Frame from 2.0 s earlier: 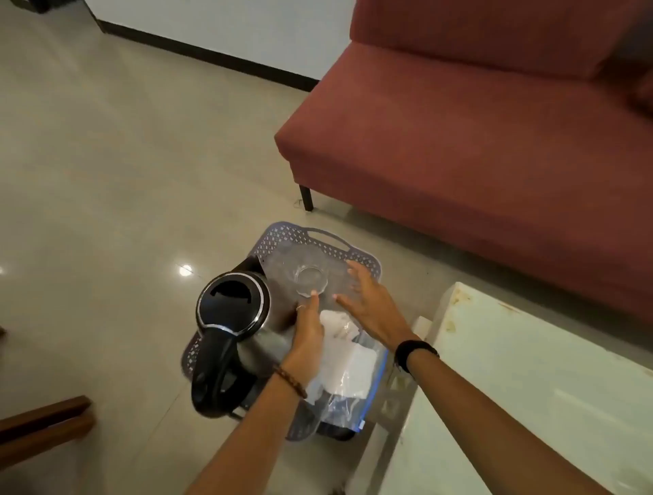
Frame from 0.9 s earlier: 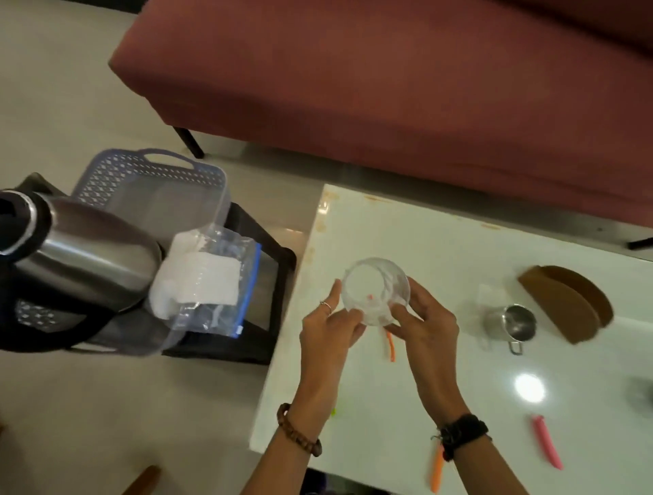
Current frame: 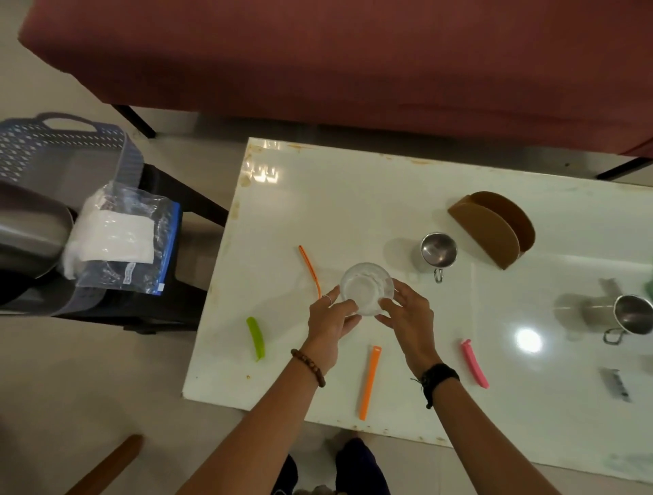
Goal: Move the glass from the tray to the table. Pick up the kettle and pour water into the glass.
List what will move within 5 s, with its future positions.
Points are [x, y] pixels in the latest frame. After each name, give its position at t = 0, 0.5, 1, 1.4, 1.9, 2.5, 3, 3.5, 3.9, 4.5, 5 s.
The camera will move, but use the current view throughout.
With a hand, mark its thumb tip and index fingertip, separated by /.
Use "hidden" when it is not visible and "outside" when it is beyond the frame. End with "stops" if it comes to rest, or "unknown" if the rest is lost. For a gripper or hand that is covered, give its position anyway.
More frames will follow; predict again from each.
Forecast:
clear drinking glass: [366, 289] [341, 284] hidden hidden hidden hidden [353, 288] [358, 286] stops
steel electric kettle: [29, 240] [29, 240] [29, 240] outside outside [319, 239] [449, 348] [447, 366] [451, 372] [452, 373] [456, 377]
left hand: [358, 307]/[343, 289] [274, 304]/[277, 293] outside outside outside [304, 315]/[267, 271] [366, 316]/[341, 260] [360, 302]/[346, 259] stops
right hand: [382, 300]/[381, 278] [299, 297]/[322, 268] outside outside outside [281, 283]/[314, 342] [457, 338]/[492, 391] [426, 351]/[454, 384] [418, 348]/[448, 379] [421, 338]/[448, 392] [425, 352]/[452, 388]

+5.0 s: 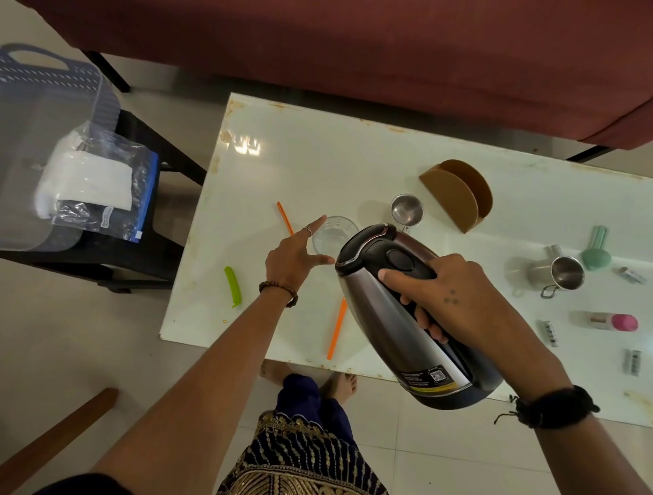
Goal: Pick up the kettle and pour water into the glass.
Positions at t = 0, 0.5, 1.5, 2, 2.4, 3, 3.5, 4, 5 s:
steel electric kettle: [413, 316] [414, 315] [408, 314] [410, 312] [408, 311] [410, 315] [391, 317] [251, 287] outside
left hand: [334, 256]/[322, 213] [334, 256]/[321, 214] [331, 255]/[320, 214] [332, 256]/[320, 214] [333, 256]/[320, 215] [334, 256]/[321, 214] [332, 254]/[320, 215] [168, 249]/[170, 236] outside
right hand: [383, 276]/[403, 304] [382, 265]/[407, 308] [373, 263]/[395, 293] [377, 262]/[395, 287] [377, 262]/[395, 289] [375, 263]/[393, 291] [375, 292]/[396, 329] [137, 337]/[220, 343] outside

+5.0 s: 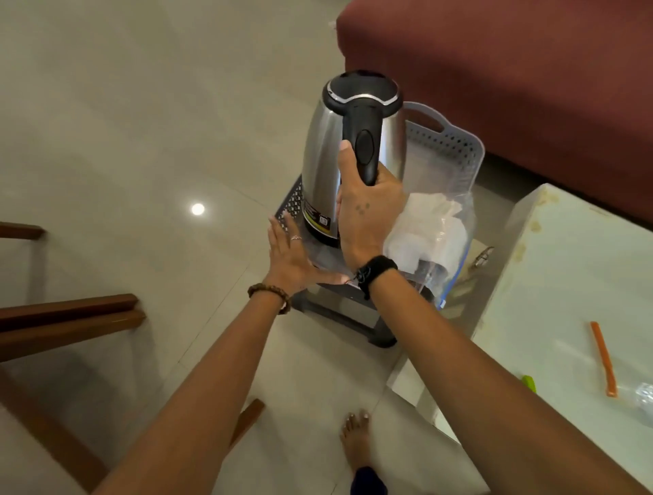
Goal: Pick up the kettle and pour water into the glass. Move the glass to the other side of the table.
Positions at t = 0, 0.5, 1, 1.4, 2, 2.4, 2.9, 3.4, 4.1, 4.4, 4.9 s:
steel electric kettle: [354, 155] [357, 174] [345, 189] stops
left hand: [339, 275]/[281, 211] [328, 255]/[305, 208] [419, 340]/[387, 301] [624, 443]/[633, 404] outside outside outside outside outside outside outside
right hand: [342, 140]/[343, 180] [301, 214]/[307, 200] [472, 312]/[482, 296] outside outside outside outside outside outside outside outside

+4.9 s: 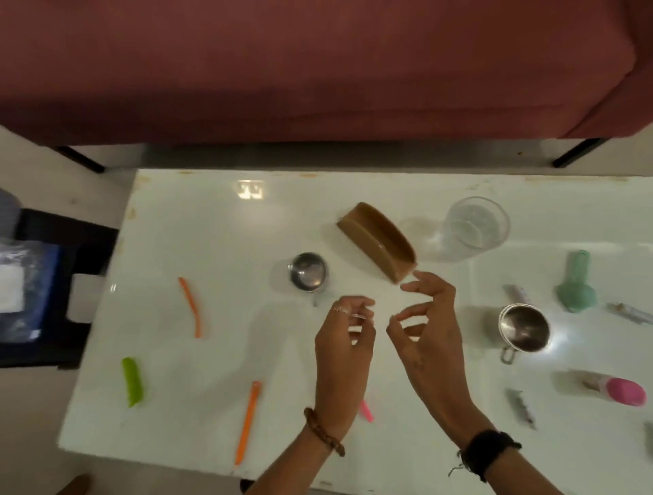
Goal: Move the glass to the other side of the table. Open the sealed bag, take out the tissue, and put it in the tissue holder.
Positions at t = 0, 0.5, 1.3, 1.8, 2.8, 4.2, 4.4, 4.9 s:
clear zip bag with blue seal: [26, 291] [26, 291] outside outside [13, 439] outside outside outside
white tissue: [10, 288] [10, 288] outside [42, 395] [121, 402] [115, 347] [133, 345] [168, 346]
left hand: [369, 319]/[377, 302] [9, 390]/[3, 359] outside outside outside/[1, 368] outside [23, 377]/[13, 389] [87, 368]/[70, 379]
right hand: [387, 321]/[409, 281] outside outside outside outside [79, 371]/[35, 376] [124, 386]/[101, 366] [135, 376]/[113, 400]

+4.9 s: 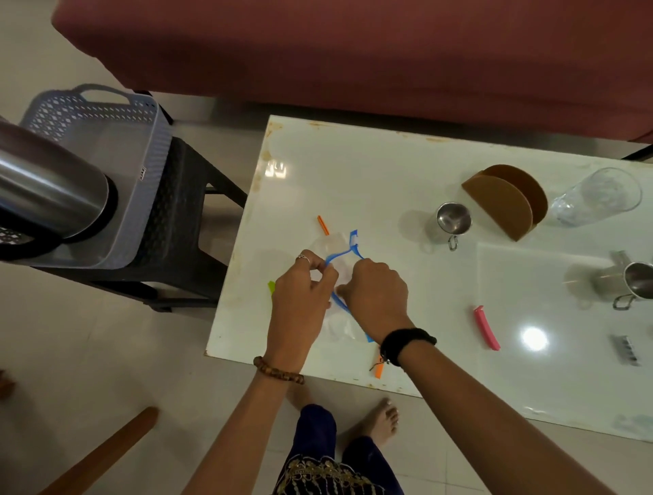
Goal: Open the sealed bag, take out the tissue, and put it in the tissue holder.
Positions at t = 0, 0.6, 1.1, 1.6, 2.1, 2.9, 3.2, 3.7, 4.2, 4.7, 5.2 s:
clear zip bag with blue seal: [339, 286] [358, 274] [360, 290] stops
white tissue: [340, 267] [454, 225] [423, 262] [426, 265] [422, 269] [408, 268] [403, 270] [414, 277] [390, 259] [391, 234] [446, 229]
left hand: [331, 260]/[325, 265] [406, 257]/[386, 257] [399, 221]/[436, 228] [411, 228]/[448, 231] [401, 237]/[431, 232] [356, 239]/[389, 238] [323, 245]/[379, 235] [392, 271]/[407, 256] [388, 233]/[406, 213] [399, 211]/[406, 194] [425, 208]/[412, 189]
right hand: [350, 278]/[360, 286] [474, 223]/[484, 228] [417, 306]/[437, 268] [440, 255]/[457, 230] [450, 256]/[450, 238] [454, 261]/[458, 227] [451, 264]/[455, 225] [438, 252]/[433, 227] [403, 304]/[395, 268] [434, 228]/[430, 206] [492, 234]/[502, 224]

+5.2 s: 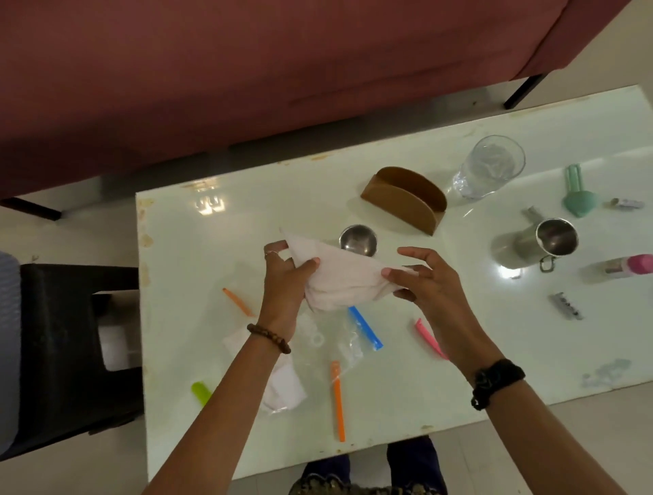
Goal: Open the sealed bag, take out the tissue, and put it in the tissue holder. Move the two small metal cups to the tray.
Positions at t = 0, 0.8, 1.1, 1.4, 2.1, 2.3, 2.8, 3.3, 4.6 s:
white tissue: [342, 275] [435, 198] [419, 190] [423, 194] stops
small steel cup: [358, 241] [358, 241] [358, 241] [358, 241] [358, 241] [358, 241] [358, 241] [358, 241] [484, 254]
left hand: [314, 258]/[293, 241] [406, 170]/[403, 175] [384, 160]/[370, 168] [401, 188]/[392, 201] [405, 176]/[407, 175] [419, 182]/[412, 176] [365, 283]/[366, 274] [359, 257]/[362, 269] [486, 269]/[490, 278]
right hand: [384, 270]/[393, 251] [460, 209]/[467, 203] [465, 203]/[460, 205] [466, 190]/[451, 187] [460, 193]/[432, 194] [460, 198]/[438, 190] [423, 286]/[415, 283] [391, 293]/[384, 290] [560, 263]/[549, 272]

